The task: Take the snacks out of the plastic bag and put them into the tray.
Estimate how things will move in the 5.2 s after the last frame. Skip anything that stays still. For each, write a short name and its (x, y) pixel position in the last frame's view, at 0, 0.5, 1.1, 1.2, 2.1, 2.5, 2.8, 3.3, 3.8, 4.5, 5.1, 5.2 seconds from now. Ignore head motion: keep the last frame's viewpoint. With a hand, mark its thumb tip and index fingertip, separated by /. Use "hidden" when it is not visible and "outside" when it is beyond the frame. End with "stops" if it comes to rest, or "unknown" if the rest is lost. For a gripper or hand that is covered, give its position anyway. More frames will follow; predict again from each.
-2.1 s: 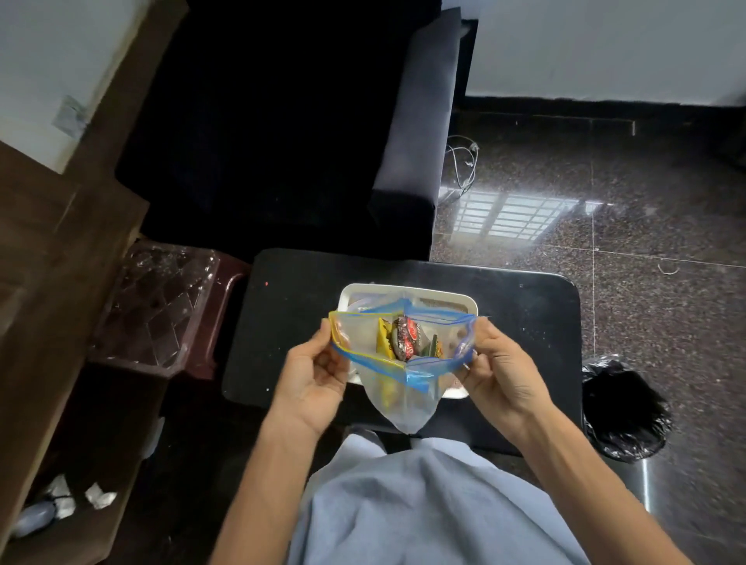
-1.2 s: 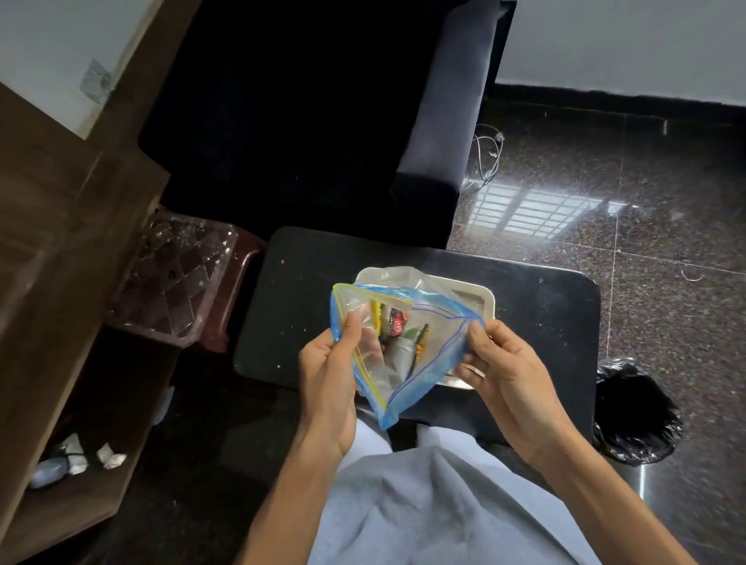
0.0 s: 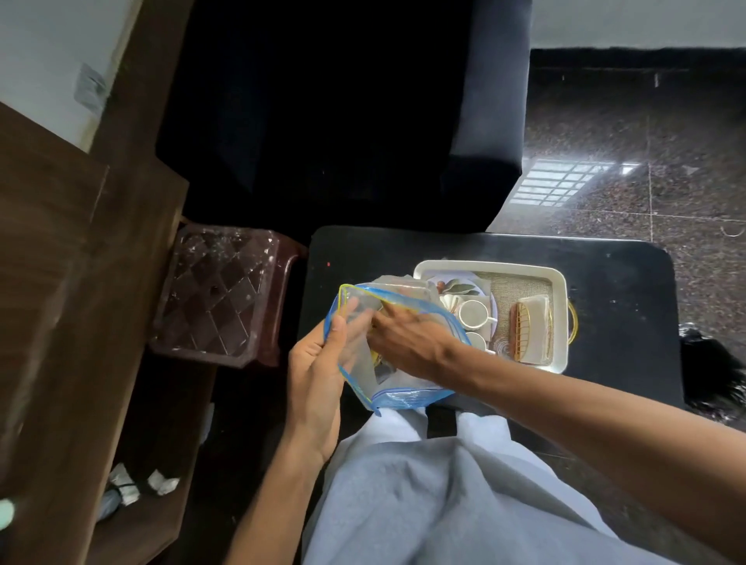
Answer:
clear zip bag with blue seal: (393, 341) (375, 350) (453, 342) (472, 341) (536, 382) (570, 368) (575, 374) (514, 400) (464, 392) (551, 367) (606, 385) (603, 384)
yellow Zoff soya chunks packet: hidden (388, 340) (580, 271) (626, 272) (619, 351) stops
brown Haldiram's mixture packet: hidden hidden (449, 331) (465, 333) (538, 364) (559, 352) (560, 349) (504, 380) (454, 408) (682, 307) (635, 301) (630, 305)
green snack packet: hidden hidden (466, 352) (488, 350) (561, 379) (590, 371) hidden hidden hidden (559, 374) (625, 374) (622, 373)
left hand: (343, 315)/(366, 301) (337, 310)/(365, 300) (401, 312)/(417, 299) (420, 315)/(436, 302) (478, 357)/(483, 348) (522, 348)/(514, 330) (539, 349)/(536, 329) (476, 358)/(495, 342) (442, 358)/(463, 350) (508, 346)/(512, 331) (555, 384)/(560, 357) (555, 384)/(557, 357)
right hand: (379, 333)/(364, 322) (389, 324)/(374, 307) (608, 245)/(583, 251) (656, 251)/(629, 258) (635, 346)/(631, 356) (662, 322)/(654, 319) (573, 379)/(533, 379) (481, 366)/(467, 358) (477, 400)/(454, 385) (726, 313)/(710, 315) (653, 310)/(652, 315) (644, 320)/(647, 321)

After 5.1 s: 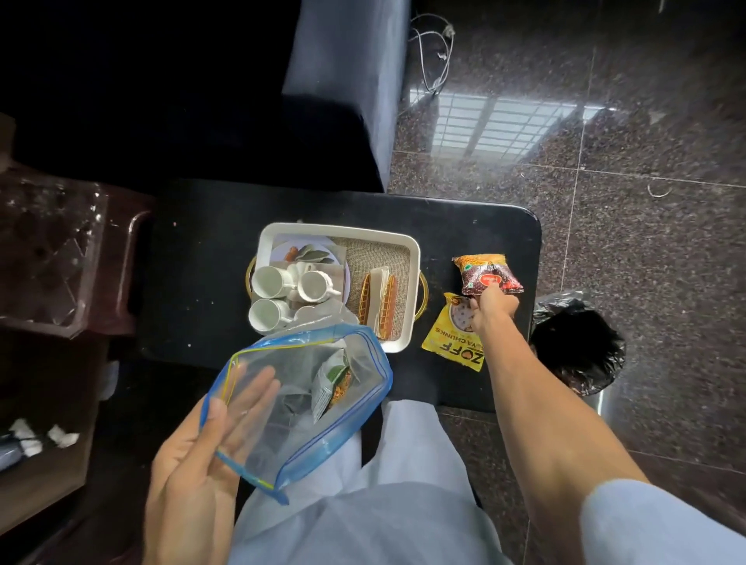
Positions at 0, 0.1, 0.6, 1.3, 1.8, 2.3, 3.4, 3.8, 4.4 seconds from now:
clear zip bag with blue seal: (301, 398) (298, 396) (268, 398) (108, 456) (78, 433) (126, 422) (277, 433) (290, 424) (291, 431)
green snack packet: (332, 384) (331, 382) (303, 387) (209, 398) (150, 404) (236, 385) (452, 279) (462, 289) (456, 293)
left hand: (217, 403)/(245, 367) (217, 403)/(244, 367) (191, 395)/(222, 363) (65, 413)/(102, 394) (35, 394)/(74, 374) (60, 387)/(92, 371) (196, 426)/(228, 389) (213, 418)/(242, 382) (217, 416)/(250, 387)
right hand: (494, 288)/(500, 292) (484, 298)/(495, 297) (471, 308)/(468, 306) (227, 384)/(206, 360) (160, 408)/(147, 397) (228, 417)/(252, 363) (456, 284)/(477, 276) (471, 298)/(490, 293) (483, 326)/(487, 317)

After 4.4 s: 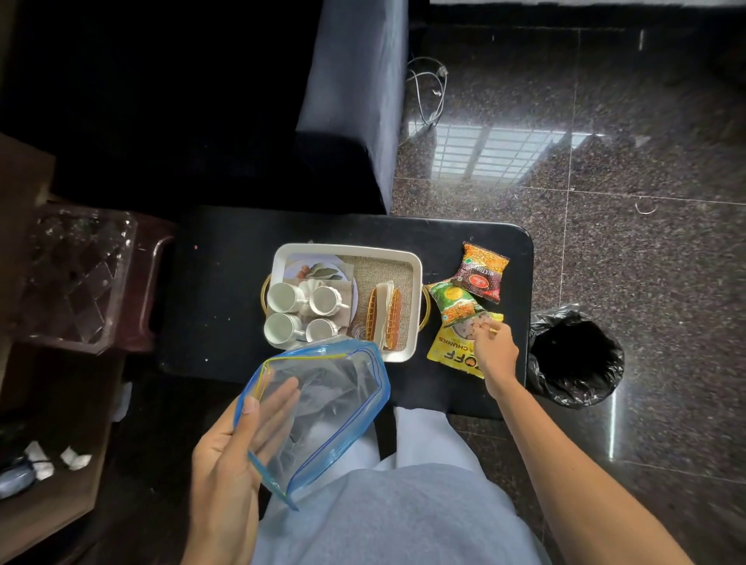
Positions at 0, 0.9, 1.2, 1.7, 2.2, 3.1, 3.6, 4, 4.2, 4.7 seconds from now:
clear zip bag with blue seal: (315, 414) (308, 386) (286, 392) (443, 407) (604, 372) hidden hidden hidden hidden hidden
brown Haldiram's mixture packet: (480, 273) (480, 273) (480, 273) (480, 273) (480, 273) (480, 273) (483, 270) (463, 247) (414, 243) (304, 224)
left hand: (253, 398)/(278, 376) (217, 421)/(216, 367) (231, 387)/(307, 371) (437, 403)/(440, 386) (579, 403)/(579, 369) (480, 293)/(483, 280) (474, 264)/(471, 249) (443, 254)/(437, 239) (401, 249)/(396, 198) (294, 243)/(293, 231)
right hand: (482, 331)/(486, 324) (329, 372)/(333, 365) (300, 407)/(301, 392) (448, 427)/(466, 385) (606, 372)/(610, 372) (539, 319)/(543, 312) (489, 272)/(495, 266) (471, 251)/(466, 229) (433, 243)/(407, 229) (306, 238)/(317, 209)

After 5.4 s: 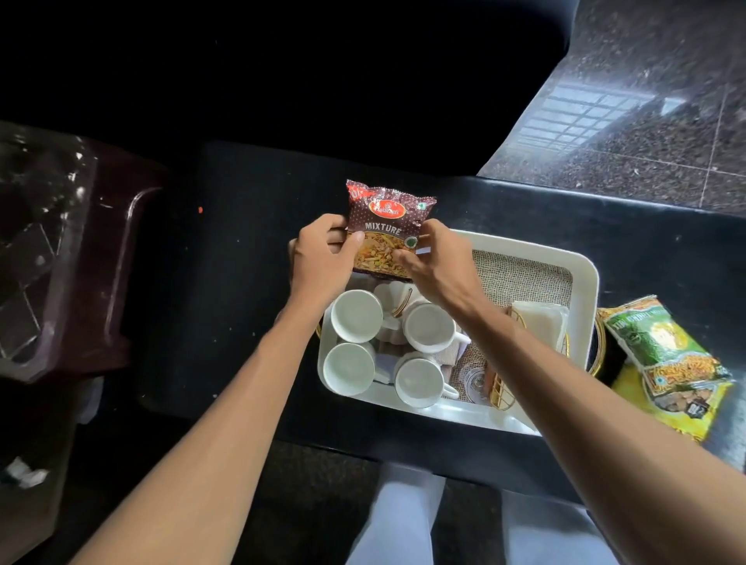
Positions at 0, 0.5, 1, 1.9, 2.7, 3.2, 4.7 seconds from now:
brown Haldiram's mixture packet: (387, 230) (376, 236) stops
green snack packet: (661, 344) (661, 344) (645, 329) (657, 331) (547, 229) (458, 240) (427, 231)
left hand: (358, 231)/(348, 221) (343, 237)/(329, 218) (574, 294)/(584, 274) (666, 321)/(685, 293) (535, 250)/(537, 219) (444, 251)/(439, 238) (684, 381)/(700, 343)
right hand: (395, 247)/(410, 231) (401, 250)/(419, 231) (675, 334)/(678, 319) (700, 349)/outside (596, 235)/(652, 183) (462, 243)/(485, 230) (624, 429)/(693, 394)

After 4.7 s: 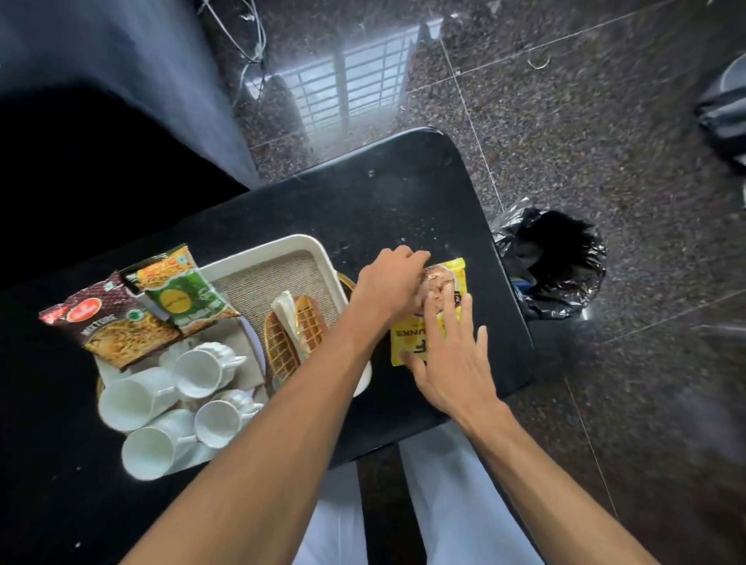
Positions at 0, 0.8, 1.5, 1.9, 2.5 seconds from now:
yellow Zoff soya chunks packet: (429, 310) (427, 274) (299, 207) (245, 239) (219, 266)
left hand: (425, 286)/(427, 247) (393, 267)/(392, 262) (209, 233)/(178, 212) (206, 252)/(209, 230) (164, 269)/(137, 234)
right hand: (405, 351)/(437, 292) (454, 310)/(495, 290) (301, 234)/(321, 210) (257, 253)/(270, 223) (248, 232)/(275, 191)

